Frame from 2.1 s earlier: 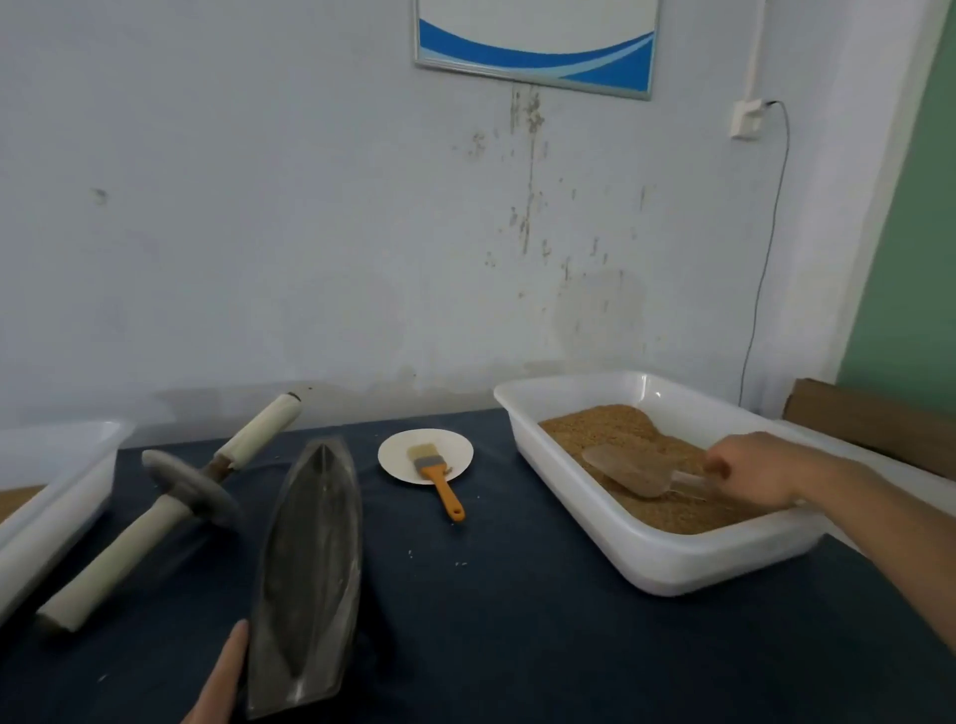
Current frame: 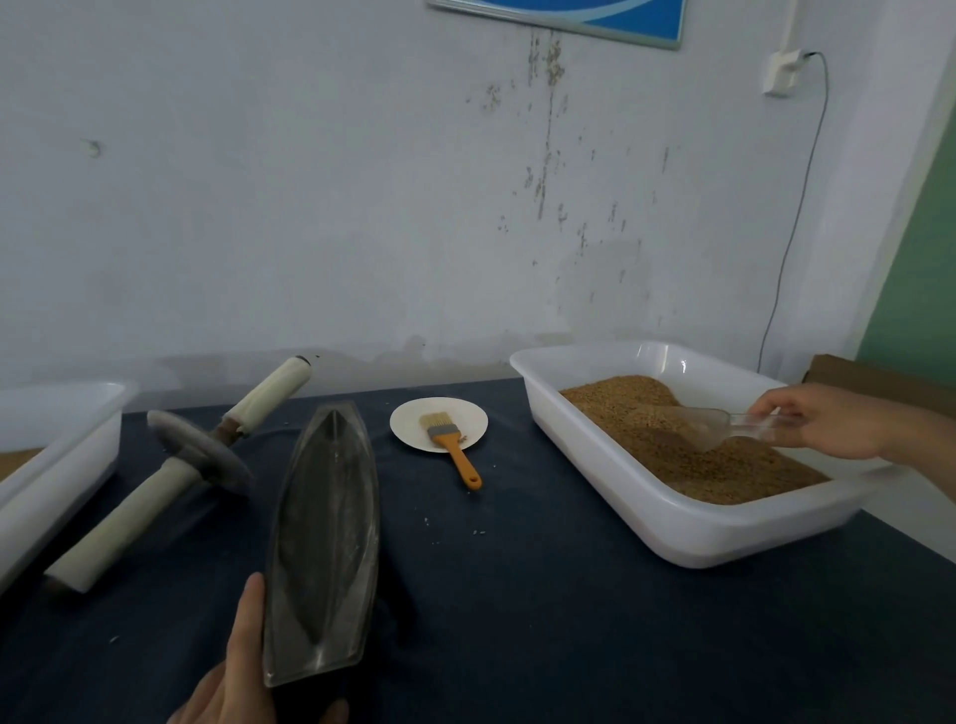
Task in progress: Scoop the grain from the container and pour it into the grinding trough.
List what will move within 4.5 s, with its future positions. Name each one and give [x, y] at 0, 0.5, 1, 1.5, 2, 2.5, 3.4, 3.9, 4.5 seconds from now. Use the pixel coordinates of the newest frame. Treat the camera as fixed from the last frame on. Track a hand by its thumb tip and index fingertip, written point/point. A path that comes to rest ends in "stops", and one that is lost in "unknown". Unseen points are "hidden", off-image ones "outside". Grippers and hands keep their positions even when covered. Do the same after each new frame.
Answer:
clear plastic scoop: [708, 427] [713, 436] [673, 399] [496, 372] [358, 484] [363, 482] [349, 482] [357, 478] [348, 475]
right hand: [763, 438]/[749, 427] [777, 447]/[763, 435] [737, 415]/[720, 401] [586, 381]/[568, 364] [479, 469]/[451, 459] [479, 454]/[453, 444] [467, 438]/[440, 428] [471, 432]/[444, 417] [465, 428]/[436, 414]

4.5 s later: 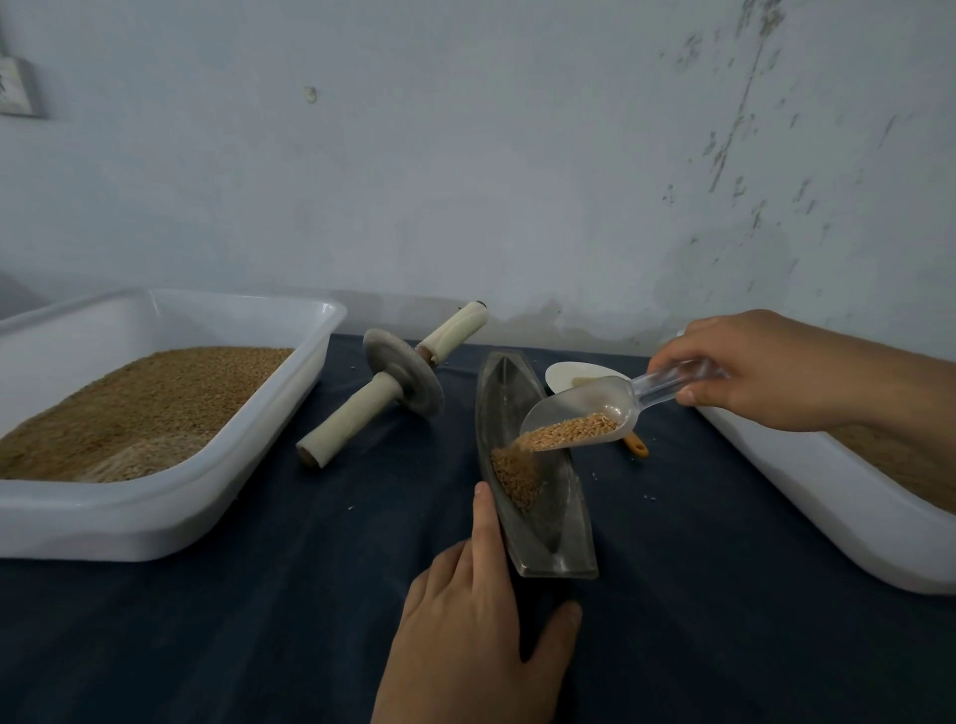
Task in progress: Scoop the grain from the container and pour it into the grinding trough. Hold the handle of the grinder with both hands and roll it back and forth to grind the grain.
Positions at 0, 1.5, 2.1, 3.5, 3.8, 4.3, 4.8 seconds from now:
clear plastic scoop: [603, 409] [596, 398] [618, 389] [850, 432] stops
metal grinding wheel with white handles: [403, 372] [403, 372] [403, 372] [404, 372] [408, 373] [499, 347] [539, 426]
left hand: [595, 610]/[482, 464] [595, 616]/[484, 464] [595, 602]/[483, 454] [395, 402]/[364, 405] [380, 400]/[364, 405] [424, 363]/[413, 358] [450, 414]/[449, 406]
right hand: [675, 391]/[643, 373] [664, 378]/[636, 371] [690, 399]/[669, 387] [767, 328]/[738, 287] [541, 361]/[512, 288] [555, 337]/[570, 340] [607, 453]/[616, 437]

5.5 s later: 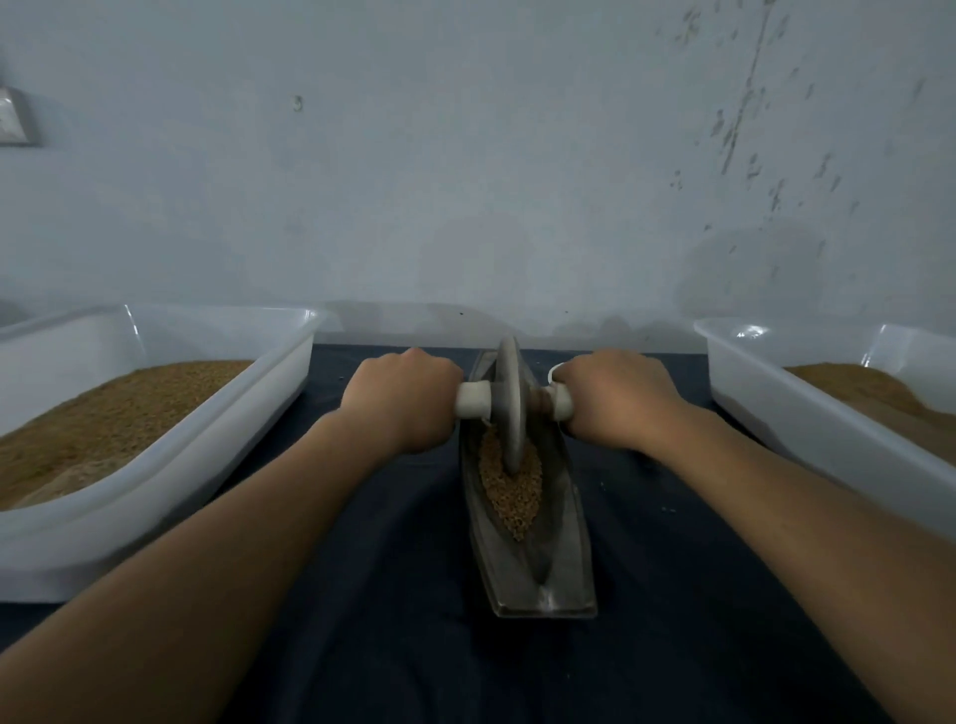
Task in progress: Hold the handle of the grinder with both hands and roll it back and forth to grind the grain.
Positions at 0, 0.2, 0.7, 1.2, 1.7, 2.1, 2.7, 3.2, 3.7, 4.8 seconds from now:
metal grinding wheel with white handles: [511, 402] [517, 424] [511, 388] [509, 400] [524, 446] [515, 387] [517, 398] [528, 442] [528, 442] [525, 408]
left hand: [444, 413]/[449, 401] [437, 435]/[433, 427] [442, 384]/[438, 380] [445, 410]/[439, 405] [430, 459]/[430, 452] [446, 391]/[446, 383] [447, 404]/[450, 399] [434, 443]/[431, 434] [432, 454]/[432, 443] [443, 398]/[445, 390]
right hand: [568, 416]/[578, 409] [584, 431]/[596, 423] [570, 394]/[572, 389] [577, 400]/[579, 393] [607, 459]/[610, 446] [566, 412]/[576, 407] [567, 417]/[587, 417] [591, 457]/[611, 447] [599, 460]/[611, 443] [587, 415]/[605, 419]

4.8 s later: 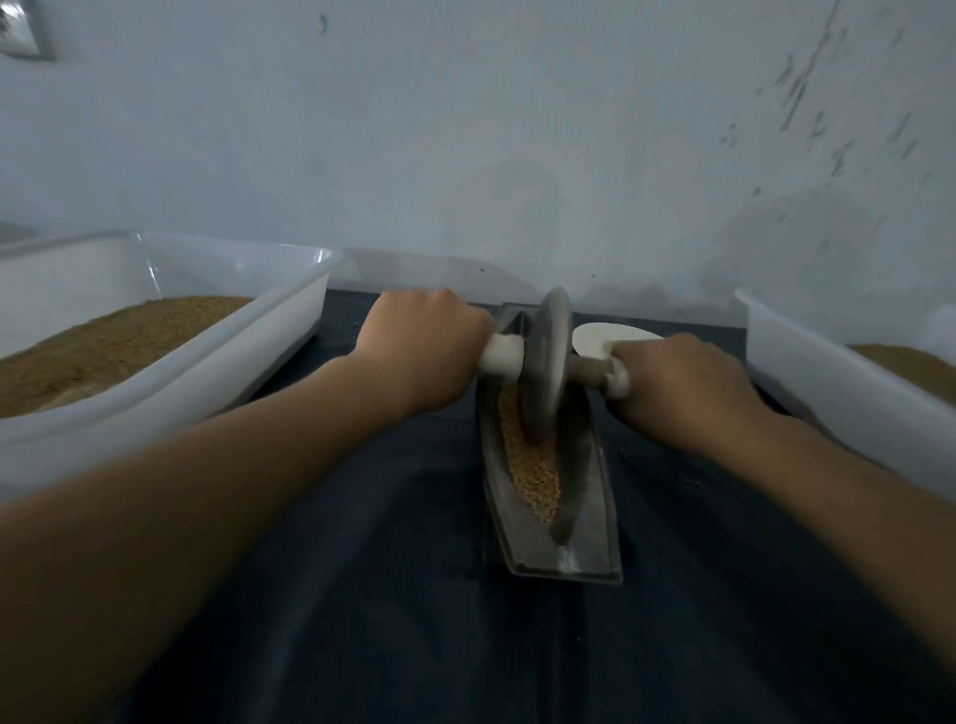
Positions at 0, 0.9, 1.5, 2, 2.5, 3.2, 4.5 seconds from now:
metal grinding wheel with white handles: [548, 363] [550, 397] [556, 405] [545, 384] [527, 347] [550, 355] [542, 362]
left hand: [461, 346]/[463, 338] [440, 393]/[444, 384] [438, 401]/[443, 388] [456, 373]/[459, 368] [456, 343]/[458, 341] [466, 331]/[466, 330] [468, 340]/[470, 336]
right hand: [614, 376]/[632, 382] [639, 422]/[653, 401] [632, 416]/[650, 407] [613, 396]/[638, 396] [587, 361]/[602, 359] [595, 372]/[618, 378] [603, 376]/[624, 376]

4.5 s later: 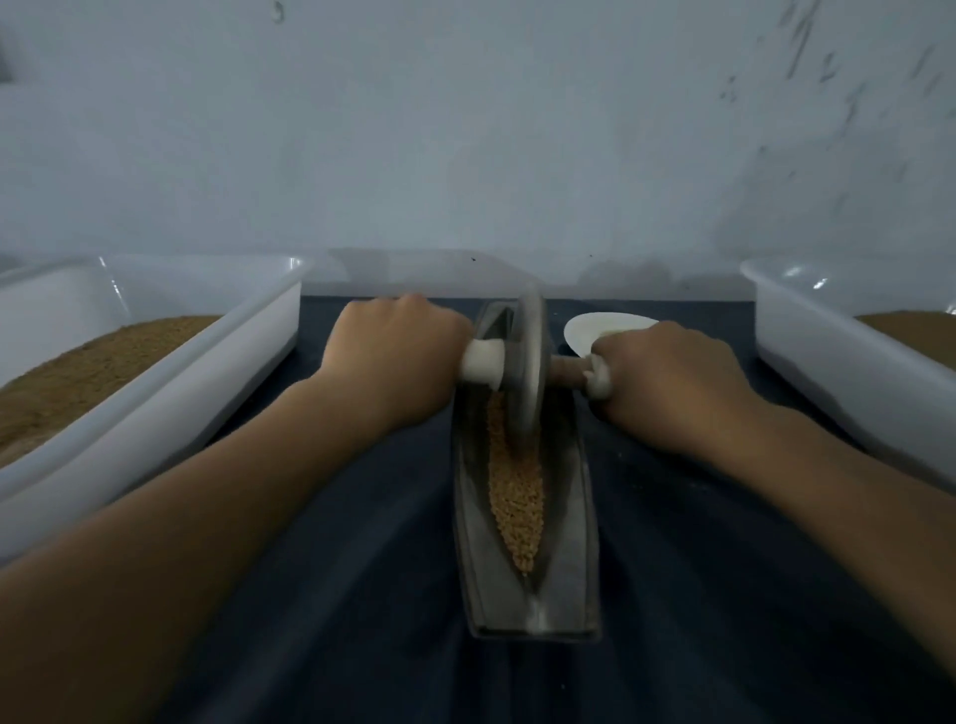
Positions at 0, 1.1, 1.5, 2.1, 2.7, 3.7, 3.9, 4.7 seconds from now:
metal grinding wheel with white handles: [527, 367] [510, 358] [522, 384] [535, 391] [533, 396] [521, 339] [526, 396] [535, 393]
left hand: [445, 350]/[447, 345] [437, 360]/[439, 353] [431, 380]/[425, 374] [433, 386]/[432, 374] [424, 402]/[417, 389] [429, 330]/[430, 325] [406, 394]/[406, 387] [419, 383]/[416, 375]
right hand: [596, 377]/[618, 377] [576, 349]/[597, 359] [586, 389]/[603, 385] [596, 414]/[619, 407] [605, 420]/[632, 405] [581, 345]/[602, 344] [618, 409]/[640, 409] [609, 418]/[635, 401]

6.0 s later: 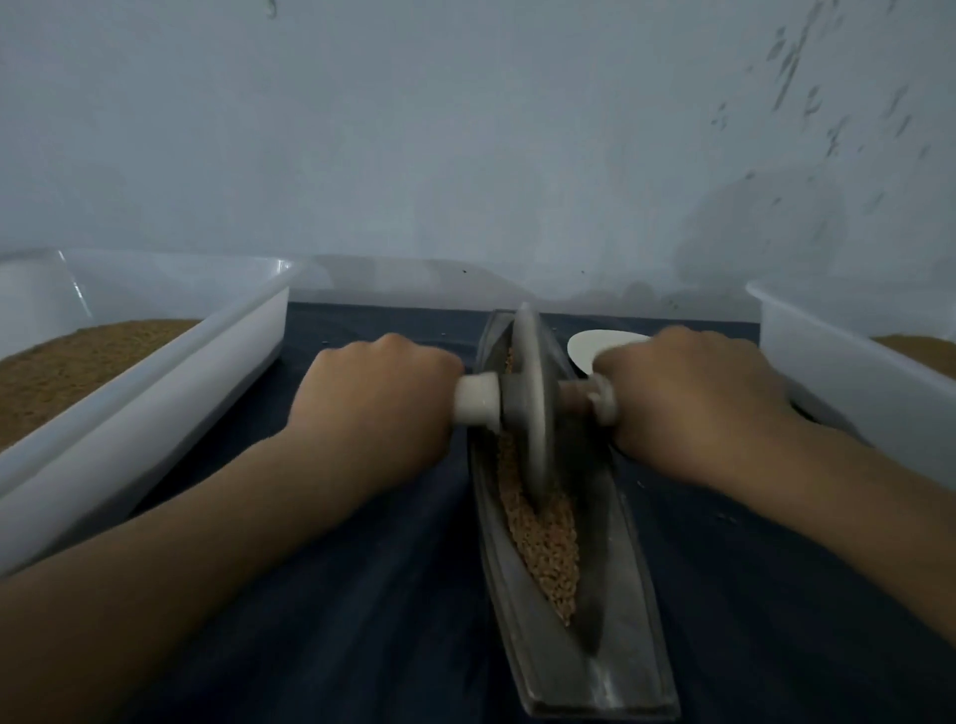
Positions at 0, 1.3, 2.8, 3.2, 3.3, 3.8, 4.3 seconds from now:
metal grinding wheel with white handles: [530, 400] [536, 362] [514, 355] [518, 348] [515, 339] [538, 361] [564, 411]
left hand: [433, 411]/[431, 396] [456, 354]/[451, 346] [446, 365]/[441, 363] [449, 360]/[443, 357] [454, 352]/[448, 344] [450, 357]/[446, 350] [417, 405]/[424, 397]
right hand: [612, 420]/[635, 412] [597, 381]/[612, 378] [579, 353]/[582, 349] [587, 356]/[595, 352] [575, 334]/[576, 329] [594, 384]/[611, 377] [631, 449]/[648, 428]

